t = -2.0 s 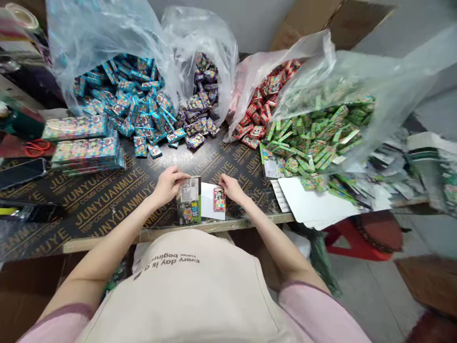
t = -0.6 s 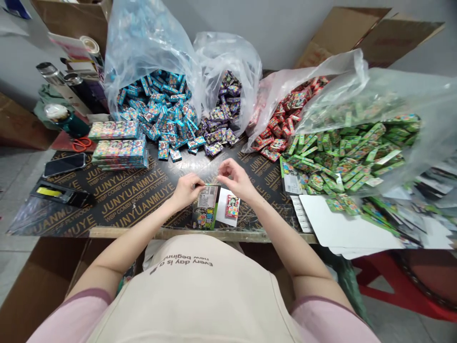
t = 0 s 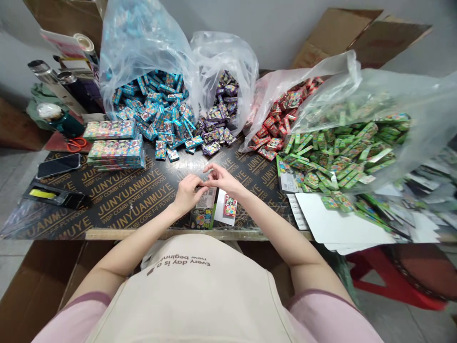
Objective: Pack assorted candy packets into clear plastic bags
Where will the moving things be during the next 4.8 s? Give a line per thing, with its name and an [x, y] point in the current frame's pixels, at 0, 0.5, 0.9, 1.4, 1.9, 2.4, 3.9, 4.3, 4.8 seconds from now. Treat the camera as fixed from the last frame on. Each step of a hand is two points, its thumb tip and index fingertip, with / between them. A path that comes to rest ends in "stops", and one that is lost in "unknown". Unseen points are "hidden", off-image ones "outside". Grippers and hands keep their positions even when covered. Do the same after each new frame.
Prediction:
filled clear candy bag: [204, 208] [188, 199] [179, 198] [201, 202] [199, 207] [199, 208] [170, 171] [118, 151] [112, 147]
left hand: [208, 187]/[205, 189] [183, 188]/[184, 179] [193, 217]/[197, 207] [198, 188]/[198, 181] [202, 190]/[202, 187] [200, 195]/[201, 196] [160, 177]/[161, 170] [124, 162]/[127, 150] [144, 153]/[128, 138]
right hand: [203, 185]/[204, 174] [237, 190]/[238, 190] [237, 193]/[236, 196] [226, 182]/[231, 171] [209, 186]/[211, 177] [214, 193]/[210, 185] [223, 167]/[223, 164] [233, 182]/[232, 182] [222, 212]/[222, 187]

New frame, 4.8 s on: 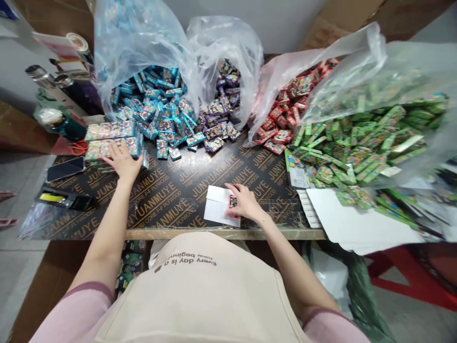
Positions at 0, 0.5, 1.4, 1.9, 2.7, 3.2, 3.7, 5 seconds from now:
white label sheet: [221, 206] [216, 208] [219, 208] [229, 198] [215, 185] [216, 195] [225, 210] [239, 200]
red candy packet: [233, 205] [230, 212] [260, 202] [260, 202] [260, 202] [260, 202] [260, 202] [250, 197]
left hand: [145, 154]/[127, 139] [217, 205]/[217, 184] [204, 193]/[202, 195] [202, 185]/[208, 189] [209, 199]/[204, 190] [205, 193]/[201, 193] [213, 196]/[208, 197] [233, 192]/[227, 192]
right hand: [227, 212]/[226, 185] [229, 212]/[221, 193] [228, 194]/[226, 187] [241, 196]/[240, 196] [225, 198]/[225, 185] [227, 193]/[228, 194] [236, 199]/[236, 197] [247, 202]/[252, 187]

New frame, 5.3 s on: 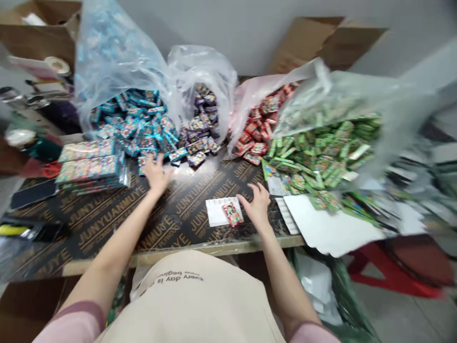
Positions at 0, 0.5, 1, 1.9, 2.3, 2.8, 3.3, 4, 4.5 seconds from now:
clear bag with green printed header: [273, 179] [278, 176] [186, 177] [177, 218] [173, 211] [177, 204] [181, 205] [173, 209] [171, 220]
right hand: [240, 194]/[249, 184] [273, 183]/[278, 179] [194, 206]/[188, 193] [185, 200]/[184, 182] [181, 200]/[185, 198] [182, 191]/[184, 183] [182, 195]/[186, 185] [183, 192]/[197, 176] [184, 208]/[180, 192]

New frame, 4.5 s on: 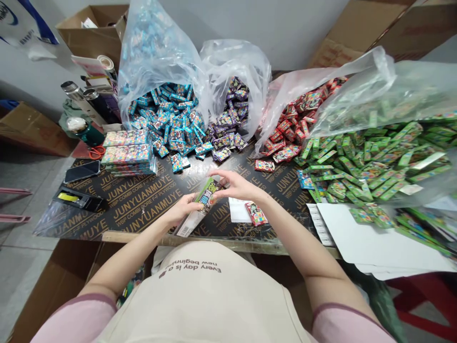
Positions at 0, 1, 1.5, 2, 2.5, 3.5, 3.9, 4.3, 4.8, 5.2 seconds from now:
clear bag with green printed header: [198, 207] [203, 193] [209, 199] [214, 211] [214, 215] [203, 207] [166, 205] [163, 206] [159, 210] [164, 209]
blue candy packet: [176, 163] [176, 163] [176, 163] [176, 163] [176, 163] [176, 163] [176, 165] [197, 185] [205, 191] [205, 191]
left hand: [204, 206]/[210, 198] [201, 189]/[200, 189] [206, 199]/[206, 193] [208, 191]/[212, 190] [215, 197]/[214, 193] [189, 187]/[188, 187] [143, 197]/[138, 196] [181, 224]/[190, 198] [178, 219]/[180, 191] [182, 214]/[184, 185]
right hand: [211, 197]/[207, 182] [208, 205]/[207, 198] [211, 203]/[211, 197] [226, 183]/[217, 182] [223, 193]/[220, 191] [214, 171]/[214, 159] [176, 173]/[168, 157] [205, 192]/[192, 177] [207, 202]/[205, 180] [207, 200]/[200, 179]

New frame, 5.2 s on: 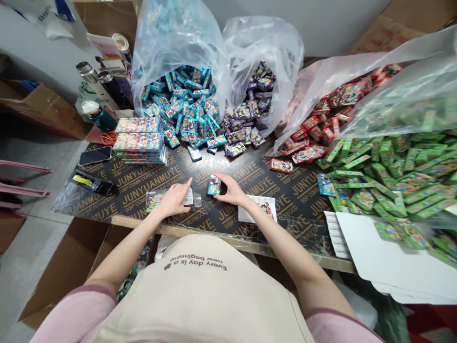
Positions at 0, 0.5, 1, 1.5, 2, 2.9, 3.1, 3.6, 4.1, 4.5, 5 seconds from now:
clear bag with green printed header: [171, 200] [185, 196] [187, 198] [185, 197] [185, 194] [187, 199] [186, 198] [182, 195] [179, 195] [185, 194] [195, 197]
blue candy packet: [214, 186] [213, 198] [207, 197] [208, 196] hidden hidden hidden hidden hidden hidden hidden
purple candy packet: [235, 150] [235, 150] [235, 149] [226, 176] [215, 191] hidden hidden hidden hidden hidden hidden
red candy packet: [281, 166] [281, 166] [281, 166] [281, 166] [281, 166] [255, 166] [230, 178] [226, 183] [224, 188] [216, 190] [218, 196]
left hand: [189, 207]/[193, 178] [201, 208]/[207, 176] [203, 208]/[213, 196] [202, 206]/[211, 199] [203, 203]/[211, 175] [206, 207]/[211, 198] [204, 207]/[211, 198] [200, 204]/[206, 178] [195, 203]/[196, 180] [200, 203]/[203, 181] [209, 206]/[225, 193]
right hand: [215, 195]/[210, 173] [210, 211]/[205, 185] [230, 154]/[243, 136] [223, 185]/[225, 164] [217, 201]/[215, 179] [254, 167]/[254, 169] [238, 167]/[237, 176] [223, 191]/[229, 168] [221, 199]/[222, 171] [219, 200]/[214, 177] [294, 173]/[314, 162]

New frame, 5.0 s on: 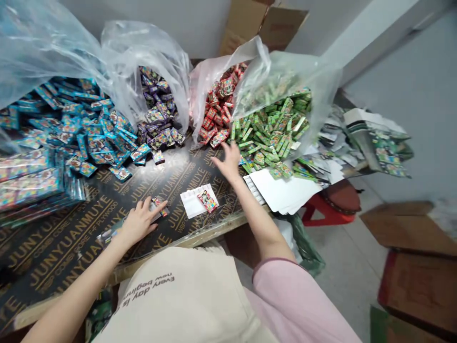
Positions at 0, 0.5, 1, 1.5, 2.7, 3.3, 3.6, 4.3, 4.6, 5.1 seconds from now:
clear bag with green printed header: [134, 222] [128, 224] [125, 220] [124, 225] [119, 226] [116, 231] [117, 229] [120, 226] [126, 224] [155, 218]
red candy packet: [160, 207] [155, 212] [142, 204] [145, 211] hidden hidden hidden hidden hidden hidden
green candy packet: hidden [230, 154] [170, 183] [170, 183] [158, 189] [160, 196] [160, 199] [148, 209] [146, 213] hidden
left hand: [154, 221]/[165, 201] [151, 224]/[161, 207] [146, 219]/[134, 194] [145, 223]/[141, 199] [144, 221]/[137, 197] [141, 227]/[138, 200] [142, 228]/[132, 201] [142, 228]/[125, 196] [147, 226]/[131, 193] [133, 205]/[144, 203]
right hand: [211, 159]/[220, 145] [225, 157]/[230, 152] [154, 206]/[151, 202] [150, 213]/[148, 205] [152, 196]/[158, 186] [162, 204]/[161, 182] [169, 208]/[155, 185] [153, 220]/[142, 194] [151, 223]/[142, 197] [151, 185]/[154, 182]

